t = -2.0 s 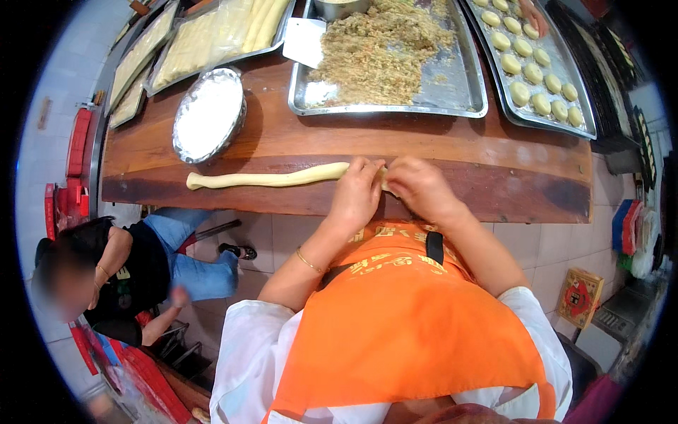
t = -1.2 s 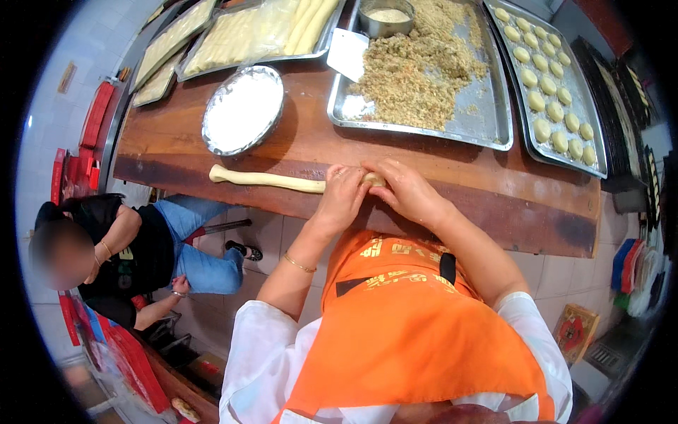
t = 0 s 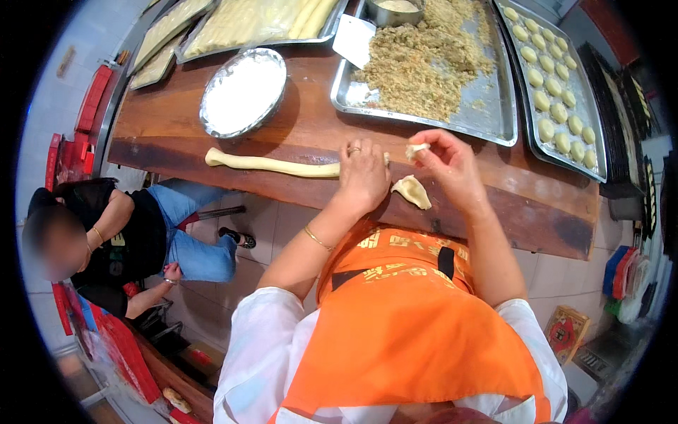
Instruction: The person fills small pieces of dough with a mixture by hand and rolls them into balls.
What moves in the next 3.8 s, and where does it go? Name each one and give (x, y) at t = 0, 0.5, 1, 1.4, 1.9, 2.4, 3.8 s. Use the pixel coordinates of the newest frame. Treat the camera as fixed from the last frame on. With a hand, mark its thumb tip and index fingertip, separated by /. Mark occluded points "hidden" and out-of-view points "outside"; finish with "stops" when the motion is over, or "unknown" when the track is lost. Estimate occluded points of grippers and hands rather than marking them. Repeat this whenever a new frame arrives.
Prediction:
dough piece for a filled ball: (412, 192) (412, 192) (416, 207) (418, 208) (414, 193) (422, 202) (420, 158)
left hand: (380, 167)/(378, 154) (434, 155)/(446, 138) (455, 181)/(462, 148) (454, 188)/(464, 155) (395, 196)/(393, 196) (412, 194)/(419, 186) (412, 150)/(436, 144)
right hand: (415, 154)/(411, 148) (443, 161)/(440, 156) (502, 160)/(502, 147) (497, 166)/(498, 151) (487, 174)/(485, 160) (462, 97)/(460, 87) (439, 50)/(441, 68)

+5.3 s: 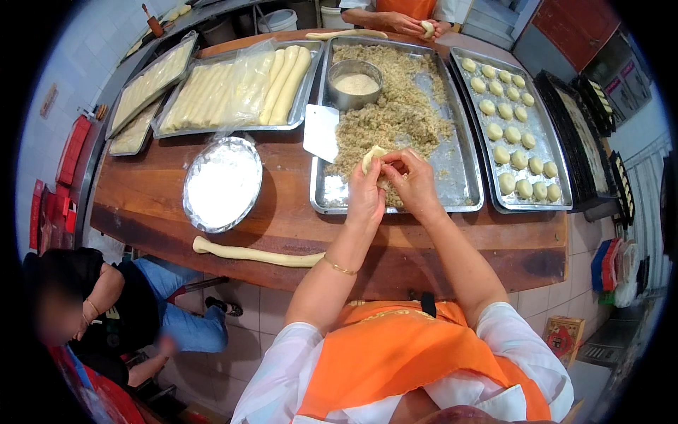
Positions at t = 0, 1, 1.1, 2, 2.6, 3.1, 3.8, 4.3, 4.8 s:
dough piece for a filled ball: (374, 159) (380, 167) (377, 173) (368, 167) (390, 167) (389, 180) (405, 198) (425, 207) (432, 216)
left hand: (373, 157)/(378, 152) (366, 152)/(385, 155) (364, 155)/(380, 157) (354, 148)/(365, 145) (362, 148)/(385, 147) (374, 162)/(387, 161) (388, 184)/(407, 182) (409, 198)/(425, 197) (418, 204)/(434, 204)
right hand: (384, 168)/(383, 156) (386, 177)/(383, 168) (386, 181)/(382, 169) (390, 159)/(388, 135) (388, 167)/(384, 137) (391, 182)/(378, 153) (388, 211)/(385, 172) (411, 205)/(405, 165) (428, 201)/(403, 197)

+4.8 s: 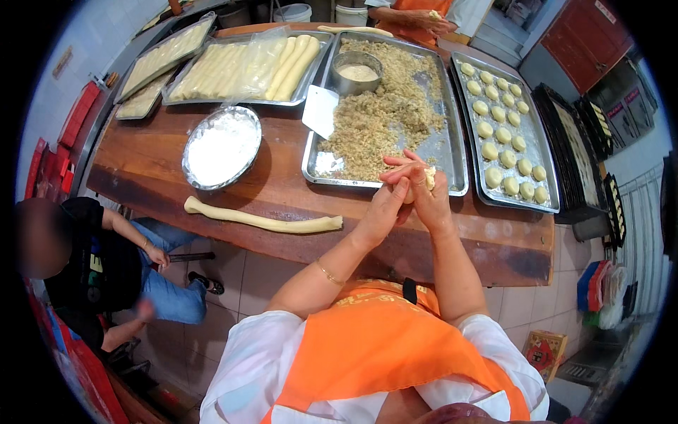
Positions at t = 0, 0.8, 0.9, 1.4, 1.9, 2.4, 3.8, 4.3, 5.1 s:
dough piece for a filled ball: (414, 188) (416, 194) (416, 191) (420, 192) (416, 198) (405, 189) (392, 189) (398, 201) (392, 243)
small dough scrap: hidden hidden hidden hidden hidden (433, 179) hidden hidden (425, 235)
left hand: (401, 175)/(418, 181) (407, 178)/(421, 182) (405, 178)/(424, 183) (415, 191)/(422, 179) (415, 196)/(418, 187) (396, 176)/(405, 175) (377, 171)/(398, 181) (393, 179)/(408, 187) (410, 223)/(409, 213)
right hand: (411, 170)/(388, 168) (430, 169)/(392, 172) (437, 165)/(397, 169) (452, 162)/(399, 170) (446, 167)/(393, 181) (414, 174)/(420, 177) (413, 190)/(412, 185) (417, 207)/(418, 199) (460, 236)/(461, 218)

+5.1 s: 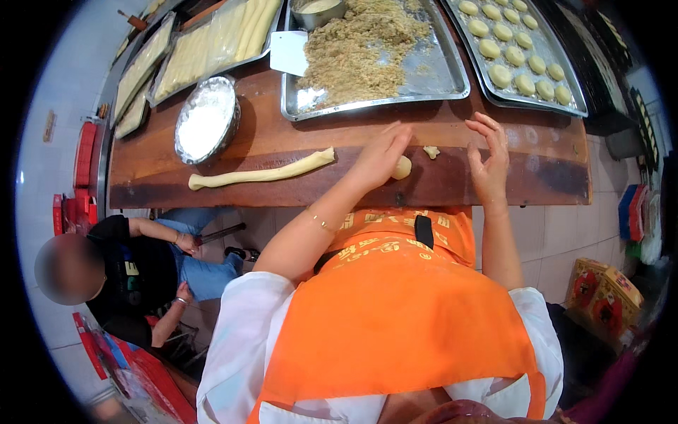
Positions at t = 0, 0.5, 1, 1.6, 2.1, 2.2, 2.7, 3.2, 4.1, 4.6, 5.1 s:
long dough rope: (264, 175) (264, 175) (264, 175) (264, 175) (264, 175) (264, 175) (264, 175) (263, 174) (250, 176) stops
dough piece for a filled ball: (400, 167) (396, 167) (391, 166) (398, 145) (543, 58) (550, 57) (545, 37) hidden hidden hidden hidden
dough piece for a filled ball: hidden hidden hidden hidden hidden hidden hidden hidden hidden (349, 157) (378, 171)
left hand: (411, 140)/(411, 130) (417, 141)/(416, 115) (405, 149)/(404, 119) (375, 124)/(404, 123) (356, 107)/(377, 110) (353, 105)/(373, 109) (351, 101)/(366, 104) (313, 182)/(304, 150) (304, 170)/(305, 163) (327, 169)/(327, 136) (364, 163)/(366, 154)
right hand: (473, 148)/(469, 125) (481, 157)/(481, 141) (481, 157)/(478, 145) (403, 160)/(400, 115) (534, 58)/(545, 48) (543, 58)/(552, 49) (570, 45)/(570, 43) (398, 158)/(396, 154) (309, 168)/(316, 164) (348, 165)/(340, 162) (420, 157)/(420, 147)

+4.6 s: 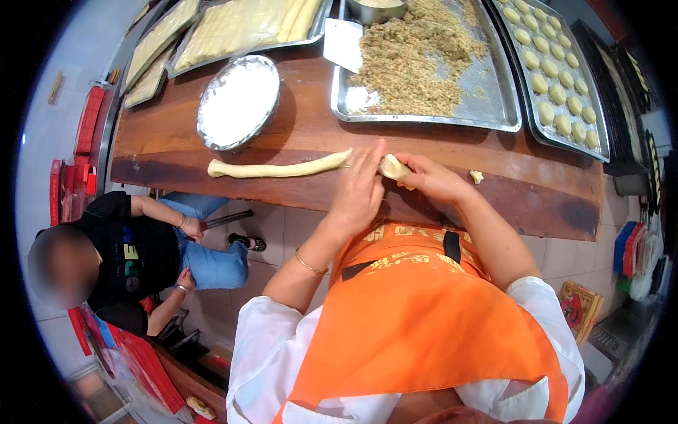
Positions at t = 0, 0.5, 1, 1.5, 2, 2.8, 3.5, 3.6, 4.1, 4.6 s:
long dough rope: (282, 170) (282, 170) (282, 170) (282, 168) (314, 172) stops
dough piece for a filled ball: (395, 167) (424, 184) (413, 187) (425, 193) stops
left hand: (373, 177)/(381, 144) (408, 176)/(411, 167) (398, 178)/(403, 167) (229, 181)/(233, 159) (246, 170)/(250, 155) (367, 185)/(374, 171) (382, 174)/(383, 171) (385, 172)/(386, 168) (382, 168)/(391, 150) (415, 162)/(424, 154)
right hand: (396, 177)/(386, 171) (465, 179)/(466, 170) (419, 181)/(419, 175) (337, 163)/(329, 153) (406, 174)/(402, 162) (394, 184)/(397, 166) (395, 179)/(391, 164) (399, 176)/(395, 163) (423, 179)/(418, 171) (426, 190)/(425, 179)

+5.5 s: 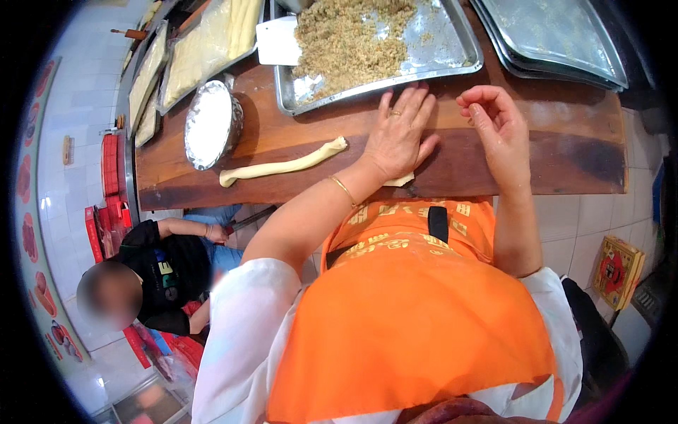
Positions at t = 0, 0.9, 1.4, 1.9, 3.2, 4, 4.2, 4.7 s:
dough piece for a filled ball: (399, 179) (385, 184) (331, 164) (322, 158) (330, 180) (300, 93) (315, 52) (301, 37)
lump of brown filling: hidden hidden hidden hidden hidden (377, 24) (347, 21) hidden
left hand: (435, 140)/(434, 99) (386, 169)/(395, 153) (360, 160)/(366, 151) (354, 158)/(360, 148) (352, 168)/(368, 143) (335, 78)/(342, 68) (331, 42)/(345, 33) (341, 39)/(347, 33)
right hand: (472, 108)/(468, 99) (431, 107)/(428, 100) (387, 50)/(364, 25) (346, 58)/(346, 41) (364, 4)/(377, 22) outside/(366, 13) (342, 29)/(333, 13) (347, 50)/(339, 34)

